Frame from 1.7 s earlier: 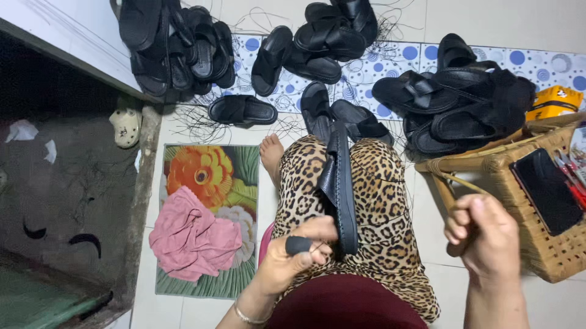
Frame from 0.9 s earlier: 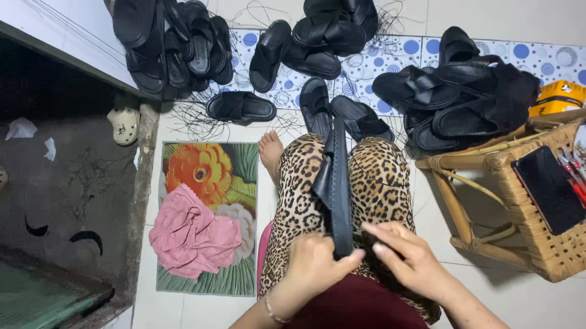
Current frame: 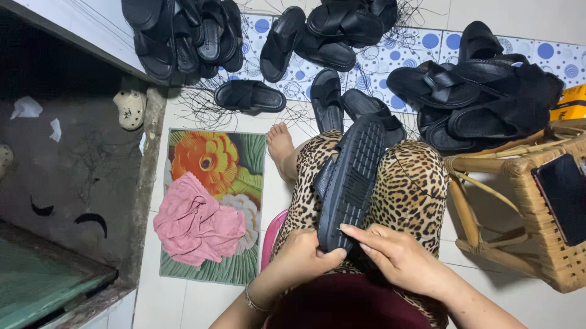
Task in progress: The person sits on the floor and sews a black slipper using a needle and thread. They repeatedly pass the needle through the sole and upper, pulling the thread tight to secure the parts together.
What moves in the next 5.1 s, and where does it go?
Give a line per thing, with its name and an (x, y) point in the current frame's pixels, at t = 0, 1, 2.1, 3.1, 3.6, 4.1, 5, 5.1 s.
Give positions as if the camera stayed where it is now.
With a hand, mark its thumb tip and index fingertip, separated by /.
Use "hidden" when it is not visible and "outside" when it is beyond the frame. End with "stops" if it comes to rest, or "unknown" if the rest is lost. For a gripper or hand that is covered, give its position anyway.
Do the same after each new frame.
black cross-strap slipper: (349, 183) (348, 183) (351, 192) (350, 191) (350, 190) (350, 190) (361, 184) (362, 188)
sewing awl needle: (344, 234) (338, 228) (360, 239) (370, 246) hidden hidden hidden hidden
black sewing thread: hidden hidden (333, 237) (363, 235) (377, 235) (439, 230) (391, 249) (391, 254)
left hand: (340, 253)/(317, 258) (351, 258)/(330, 255) (328, 237)/(332, 227) (372, 271)/(336, 205) (368, 255)/(332, 212) (361, 251)/(338, 221) (385, 250)/(356, 201) (386, 252)/(358, 201)
right hand: (365, 249)/(342, 227) (349, 240)/(353, 235) (371, 250)/(363, 219) (384, 256)/(360, 226) (402, 239)/(393, 205) (535, 271)/(539, 268) (416, 249)/(416, 281) (414, 258)/(421, 285)

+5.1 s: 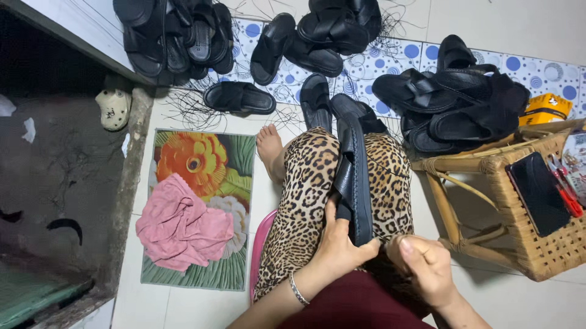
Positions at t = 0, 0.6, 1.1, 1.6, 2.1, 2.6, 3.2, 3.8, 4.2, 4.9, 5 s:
black cross-strap slipper: (353, 181) (370, 177) (362, 182) (366, 187) (363, 185) (384, 210) (401, 253) (359, 255) (365, 225) (358, 190) (358, 190)
sewing awl needle: hidden hidden (404, 200) (415, 198) (413, 193) hidden hidden hidden (395, 203) (427, 195) (423, 194)
black sewing thread: (383, 240) (350, 229) (328, 222) (338, 222) hidden hidden hidden (351, 199) hidden hidden hidden
left hand: (377, 241)/(349, 194) (367, 247)/(361, 213) (320, 219)/(324, 206) (326, 217)/(329, 203) (340, 209)/(329, 191) (356, 239)/(350, 233) (328, 205)/(308, 210) (372, 180)/(383, 185) (280, 168)/(296, 169) (175, 194)/(168, 204) (206, 193)/(194, 191)
right hand: (404, 241)/(411, 268) (422, 207)/(429, 178) (398, 199)/(400, 172) (405, 190)/(401, 171) (401, 189)/(398, 172) (400, 157)/(393, 144) (399, 205)/(391, 184) (378, 221)/(364, 199) (379, 200)/(378, 177) (414, 192)/(417, 170) (432, 185)/(441, 154)

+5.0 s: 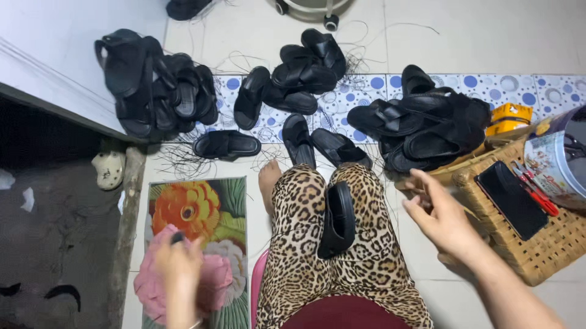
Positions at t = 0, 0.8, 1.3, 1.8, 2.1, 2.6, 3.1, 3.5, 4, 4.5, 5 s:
black cross-strap slipper: (336, 220) (339, 215) (342, 204) (336, 200) (328, 188) stops
sewing awl needle: (398, 217) (362, 218) (365, 213) (355, 210) (360, 214) (360, 215) (359, 215) (387, 217) (398, 235) hidden hidden
black sewing thread: hidden (344, 219) (343, 216) (342, 212) (342, 209) (345, 209) (346, 216) (363, 217) (342, 215) (339, 220) (316, 216)
left hand: (198, 241)/(187, 241) (355, 240)/(340, 184) (362, 235)/(343, 179) (359, 233)/(343, 178) (346, 221)/(339, 218) (347, 218)/(342, 220) (341, 220)/(343, 218) (347, 218)/(350, 203) (327, 209)/(329, 193) (332, 225)/(337, 205) (280, 210)/(281, 185)
right hand: (404, 208)/(407, 178) (384, 230)/(361, 215) (386, 223)/(366, 213) (363, 210)/(363, 212) (368, 221)/(368, 207) (368, 222)/(376, 213) (369, 223)/(365, 206) (417, 231)/(383, 213) (380, 215)/(391, 234) (349, 230)/(348, 226) (559, 162)/(558, 195)

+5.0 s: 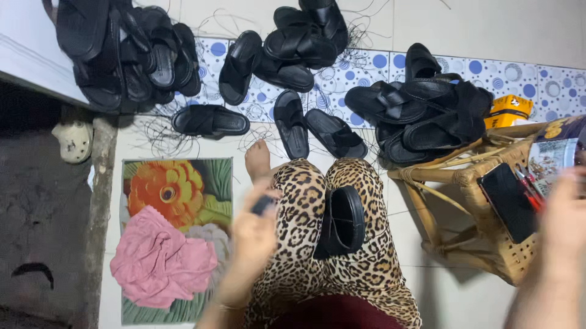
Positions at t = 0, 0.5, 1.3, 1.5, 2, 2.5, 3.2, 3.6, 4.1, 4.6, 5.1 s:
black cross-strap slipper: (341, 222) (345, 217) (341, 220) (341, 220) (339, 217) (347, 214) (350, 214) (350, 217) (350, 217) (350, 217) (345, 219)
sewing awl needle: hidden hidden (384, 216) (381, 201) (364, 218) (370, 215) (368, 216) (369, 217) (370, 219) (426, 201) (422, 230)
black sewing thread: (311, 214) (364, 228) (363, 197) (257, 207) (340, 220) hidden hidden (350, 220) (356, 222) (358, 217) (384, 217)
left hand: (274, 212)/(276, 184) (340, 232)/(340, 205) (337, 232)/(336, 220) (213, 195)/(214, 198) (352, 235)/(338, 186) (365, 230)/(350, 185) (351, 235)/(334, 213) (355, 251)/(343, 257) (346, 221)/(351, 209) (336, 202)/(337, 201) (339, 209)/(342, 192)
right hand: (568, 170)/(558, 201) (375, 236)/(377, 241) (368, 224)/(359, 200) (398, 233)/(377, 198) (393, 231)/(366, 216) (402, 233)/(373, 214) (379, 221)/(373, 211) (381, 227)/(373, 213) (380, 231)/(374, 210) (454, 232)/(428, 201) (424, 204)/(414, 208)

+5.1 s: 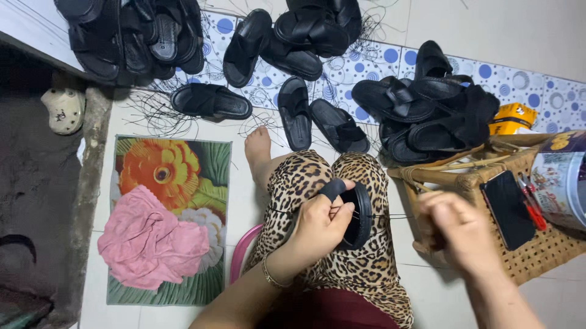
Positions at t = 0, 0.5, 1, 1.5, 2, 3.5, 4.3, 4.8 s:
sewing awl needle: (430, 233) (398, 240) (437, 241) hidden hidden hidden (370, 215) (373, 211)
black sewing thread: (394, 217) (377, 216) (399, 216) (373, 224) (355, 225) (313, 193) (282, 209) hidden
left hand: (349, 205)/(353, 188) (351, 205)/(352, 186) (349, 201)/(350, 183) (349, 200)/(338, 213) (354, 231)/(361, 210) (264, 160)/(280, 177) (216, 182)/(210, 184) (370, 227)/(358, 184)
right hand: (436, 207)/(423, 210) (402, 222)/(393, 223) (434, 216)/(423, 216) (402, 226)/(401, 235) (363, 230)/(360, 225) (390, 182)/(389, 200) (393, 236)/(371, 210) (400, 229)/(372, 209)

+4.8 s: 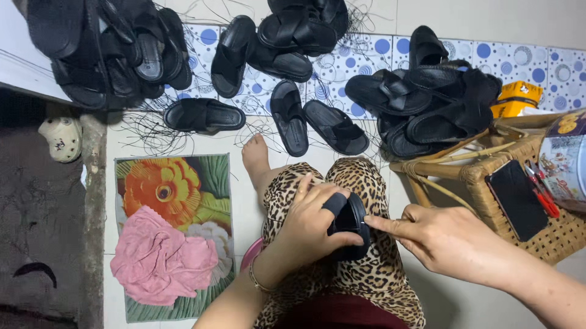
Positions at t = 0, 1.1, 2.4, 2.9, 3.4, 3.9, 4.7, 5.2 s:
sewing awl needle: (368, 222) (363, 222) hidden (416, 247) hidden hidden hidden hidden
black sewing thread: hidden hidden (374, 229) (341, 241) (345, 224) (334, 234) (332, 221) (301, 224)
left hand: (364, 243)/(348, 198) (360, 248)/(341, 207) (343, 221)/(344, 200) (331, 224)/(332, 212) (323, 233)/(328, 225) (301, 229)/(328, 221) (297, 191)/(309, 190) (232, 214)/(246, 227)
right hand: (397, 240)/(367, 221) (378, 232)/(371, 217) (405, 232)/(414, 261) (390, 253)/(376, 251) (452, 172)/(450, 180) (371, 235)/(358, 200) (381, 189)/(369, 207) (360, 240)/(363, 186)

